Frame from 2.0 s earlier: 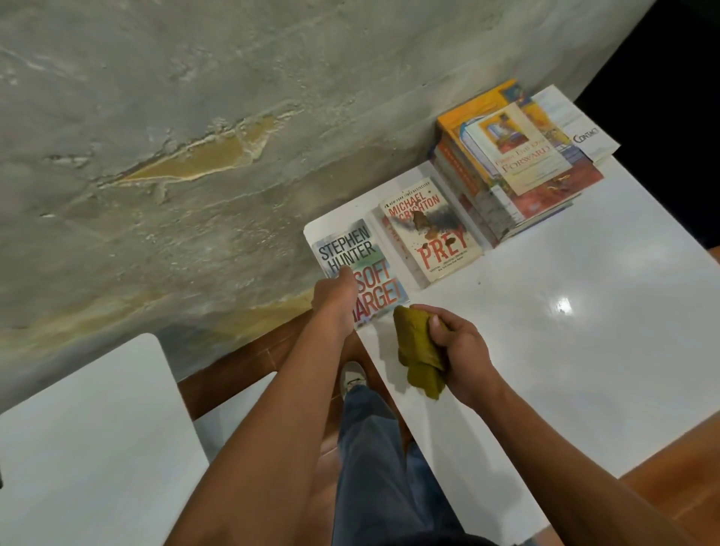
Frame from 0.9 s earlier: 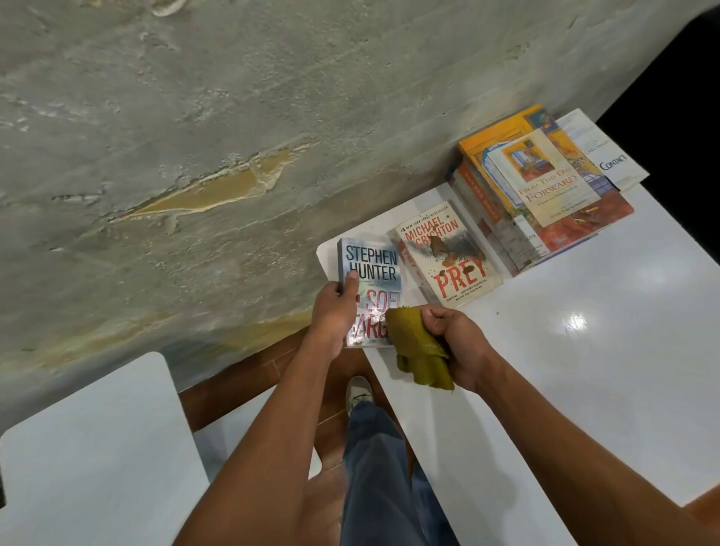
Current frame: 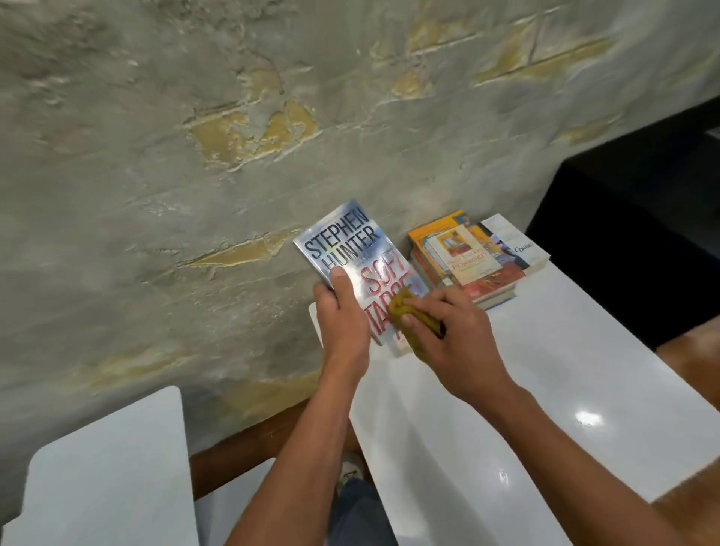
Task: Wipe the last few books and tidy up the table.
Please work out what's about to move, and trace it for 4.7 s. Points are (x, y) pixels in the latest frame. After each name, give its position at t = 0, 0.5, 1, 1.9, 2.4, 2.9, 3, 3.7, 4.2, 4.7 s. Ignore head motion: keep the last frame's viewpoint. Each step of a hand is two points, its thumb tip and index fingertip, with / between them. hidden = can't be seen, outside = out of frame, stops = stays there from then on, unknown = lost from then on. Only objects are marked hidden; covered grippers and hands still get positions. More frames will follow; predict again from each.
Stephen Hunter "Soft Target" paperback: (362, 268) (372, 261) (361, 283) (409, 368) (558, 443) outside outside (655, 309) (597, 280) (546, 245)
olive-yellow cleaning cloth: (412, 319) (439, 355) (451, 405) (387, 351) (640, 378) outside outside outside (718, 284) (672, 244)
left hand: (336, 268)/(349, 272) (331, 263)/(350, 261) (313, 273)/(346, 259) (361, 343)/(385, 343) (505, 418)/(510, 374) (692, 355)/(698, 330) (697, 358)/(717, 335) (617, 308)/(649, 302) (576, 281)/(585, 277) (531, 247)/(531, 244)
right hand: (403, 319)/(402, 299) (431, 363)/(424, 333) (444, 354)/(449, 329) (375, 299)/(393, 255) (677, 332)/(684, 288) outside outside outside (714, 258)/(706, 253) (657, 227)/(654, 223)

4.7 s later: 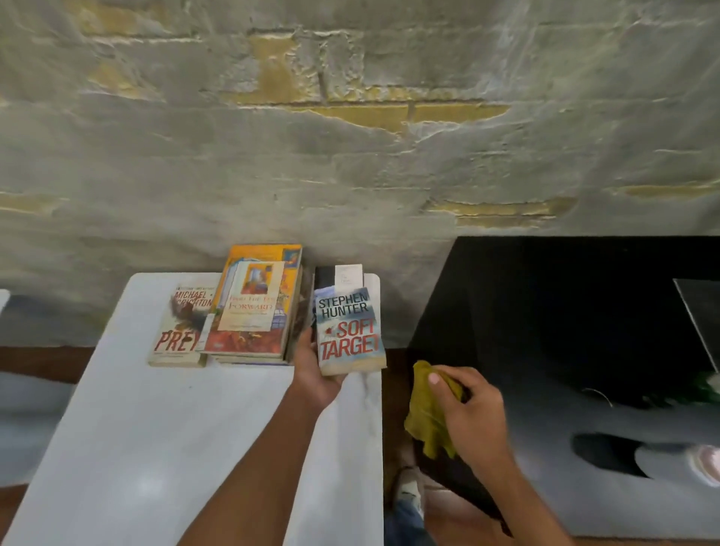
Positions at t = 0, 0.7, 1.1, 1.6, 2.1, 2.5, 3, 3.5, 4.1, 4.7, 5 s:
Stephen Hunter "Soft Target" paperback: (348, 329) (342, 309) (340, 308) (338, 303) (337, 303) (337, 301) (337, 299) (337, 300) (336, 299) (329, 296) (331, 295)
olive-yellow cleaning cloth: (429, 409) (420, 390) (419, 388) (415, 383) (406, 366) (396, 362) (385, 363) (378, 359) (382, 329) (374, 306) (374, 310)
left hand: (317, 323)/(338, 319) (329, 326)/(317, 333) (334, 325)/(325, 332) (324, 317)/(322, 332) (315, 329)/(319, 340) (311, 322)/(315, 339) (314, 322)/(318, 341) (328, 322)/(336, 331) (323, 323)/(331, 337) (329, 321)/(337, 326) (329, 320)/(336, 324)
right hand: (432, 377)/(431, 371) (419, 358)/(417, 352) (417, 358)/(417, 350) (412, 353)/(410, 346) (407, 332)/(396, 337) (396, 328)/(381, 330) (382, 329)/(367, 330) (378, 325)/(362, 324) (385, 300)/(369, 302) (374, 280)/(365, 284) (373, 282)/(358, 286)

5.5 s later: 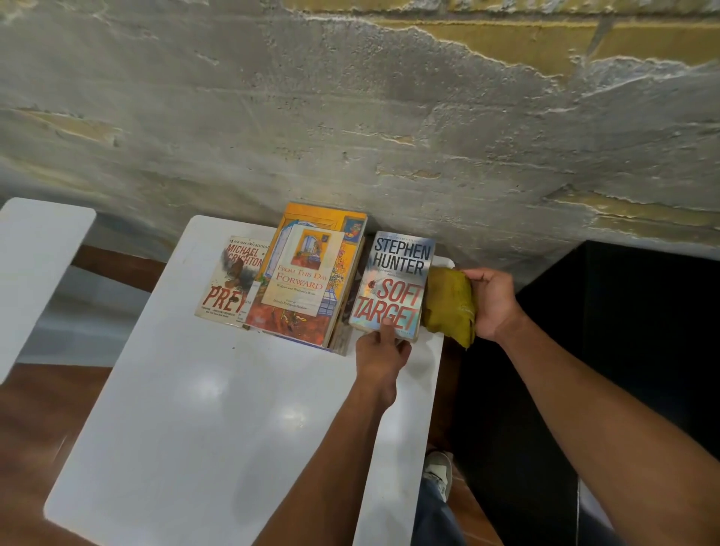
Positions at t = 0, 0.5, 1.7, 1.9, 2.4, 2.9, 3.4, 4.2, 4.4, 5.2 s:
olive-yellow cleaning cloth: (449, 304) (454, 306) (394, 399) (260, 467) outside outside outside (176, 352) (211, 322) (227, 306)
left hand: (389, 318)/(392, 320) (394, 316)/(395, 325) (326, 356)/(365, 369) (190, 415)/(261, 390) outside outside outside (178, 313)/(184, 285) (190, 311)/(201, 278) (199, 306)/(213, 278)
right hand: (460, 273)/(436, 273) (471, 275)/(441, 276) (388, 363)/(374, 340) (254, 427)/(252, 395) outside outside outside (178, 327)/(192, 320) (209, 305)/(219, 300) (222, 295)/(232, 294)

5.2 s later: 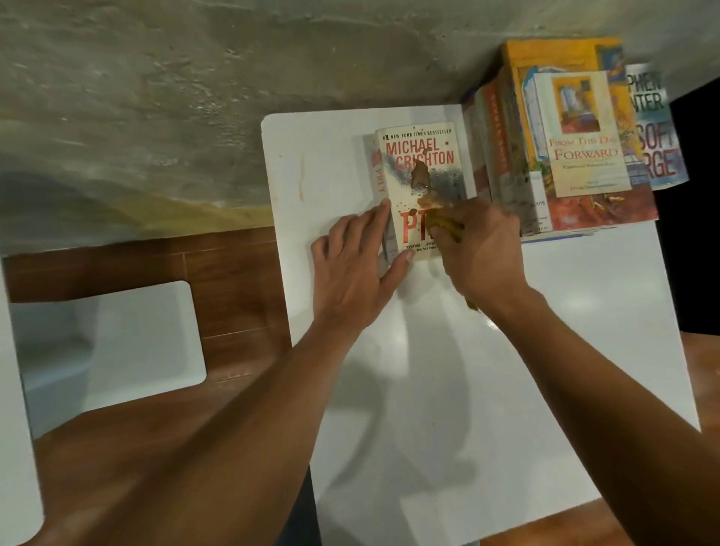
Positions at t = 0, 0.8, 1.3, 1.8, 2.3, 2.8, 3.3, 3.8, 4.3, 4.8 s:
olive-yellow cleaning cloth: (446, 231) (433, 219) (434, 214) (451, 205) (449, 202) (440, 200) (443, 196) (448, 185) stops
right hand: (433, 218)/(436, 213) (418, 212)/(422, 203) (413, 204)/(423, 197) (426, 199)/(435, 193) (426, 196)/(434, 191) (421, 195)/(429, 183) (419, 190)/(426, 175) (421, 182)/(433, 164) stops

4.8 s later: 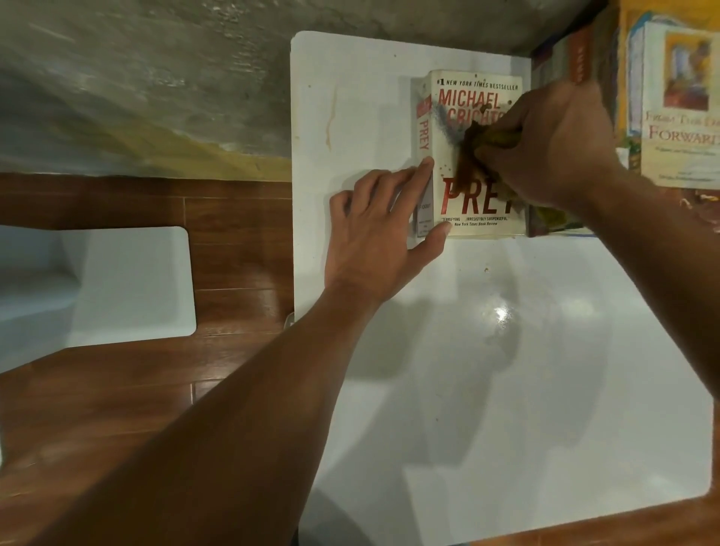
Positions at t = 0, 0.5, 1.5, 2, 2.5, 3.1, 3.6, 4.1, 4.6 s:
olive-yellow cleaning cloth: (502, 152) (492, 158) (487, 153) (489, 148) (487, 152) (492, 148) (494, 143) (487, 141) (534, 175)
right hand: (474, 140)/(490, 127) (464, 145)/(470, 137) (461, 145)/(472, 129) (466, 139)/(476, 126) (462, 142)/(472, 127) (463, 137)/(475, 120) (466, 132)/(479, 117) (461, 133)/(467, 116) (539, 105)/(535, 112)

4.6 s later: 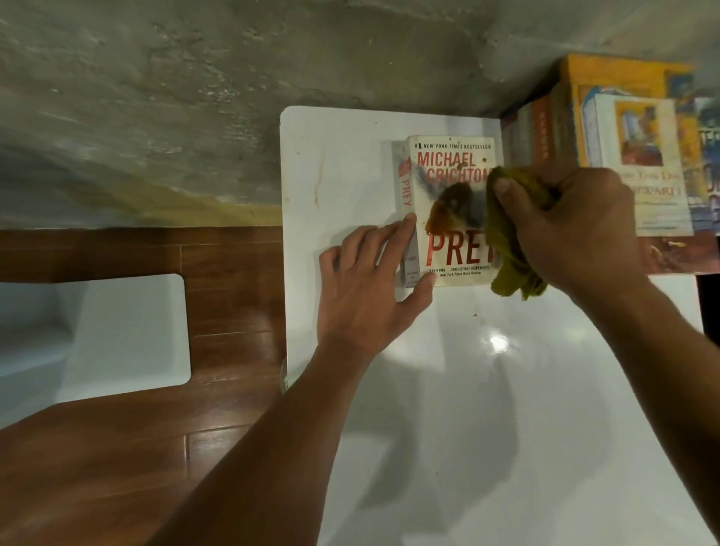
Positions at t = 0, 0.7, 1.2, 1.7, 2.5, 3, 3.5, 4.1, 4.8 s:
olive-yellow cleaning cloth: (510, 231) (495, 295) (485, 244) (483, 233) (489, 230) (440, 229) (442, 224) (465, 248) (502, 210)
left hand: (426, 271)/(400, 222) (421, 265)/(396, 228) (433, 310)/(428, 265) (427, 310)/(424, 264) stops
right hand: (507, 171)/(504, 175) (505, 248)/(494, 239) (469, 234)/(475, 229) (466, 214)/(472, 212) (470, 212)/(476, 203) (421, 226)/(436, 205) (428, 219)/(440, 199) (448, 233)/(448, 217) (496, 157)/(497, 158)

